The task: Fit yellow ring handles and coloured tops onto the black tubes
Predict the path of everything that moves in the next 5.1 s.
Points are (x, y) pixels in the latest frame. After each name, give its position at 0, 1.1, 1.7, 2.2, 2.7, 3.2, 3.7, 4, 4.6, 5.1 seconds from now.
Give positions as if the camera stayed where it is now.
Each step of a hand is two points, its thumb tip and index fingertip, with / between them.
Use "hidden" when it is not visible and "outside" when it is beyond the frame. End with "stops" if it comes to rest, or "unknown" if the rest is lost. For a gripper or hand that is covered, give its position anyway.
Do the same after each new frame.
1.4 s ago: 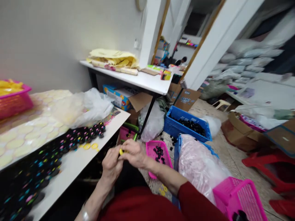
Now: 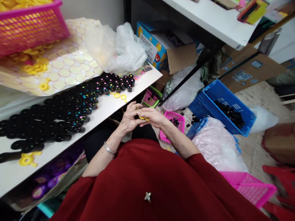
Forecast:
black tube with yellow ring handle: (143, 118) (129, 125) (136, 128) (135, 129) (135, 124) (140, 128) (142, 133) (141, 132) (142, 128) (142, 128)
left hand: (147, 120)/(145, 114) (132, 126)/(129, 119) (141, 131)/(135, 125) (139, 131)/(134, 125) (137, 125)/(134, 120) (141, 135)/(142, 124) (145, 137)/(144, 131) (144, 136)/(142, 129) (145, 132)/(143, 126) (143, 130)/(141, 126)
right hand: (137, 114)/(137, 115) (127, 122)/(127, 119) (136, 125)/(135, 125) (136, 125)/(134, 126) (134, 133)/(136, 120) (139, 133)/(140, 122) (141, 137)/(138, 130) (140, 135)/(136, 129) (140, 130)/(137, 127) (140, 129)/(135, 124)

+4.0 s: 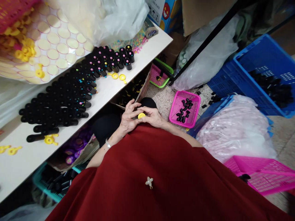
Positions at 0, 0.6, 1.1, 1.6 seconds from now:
black tube with yellow ring handle: (142, 116) (143, 112) (143, 112) (128, 101)
left hand: (144, 120)/(144, 112) (146, 116)/(144, 110) (144, 113)/(142, 109) (130, 104)/(128, 99)
right hand: (139, 120)/(136, 113) (140, 114)/(137, 111) (139, 113)/(135, 108) (123, 101)/(124, 99)

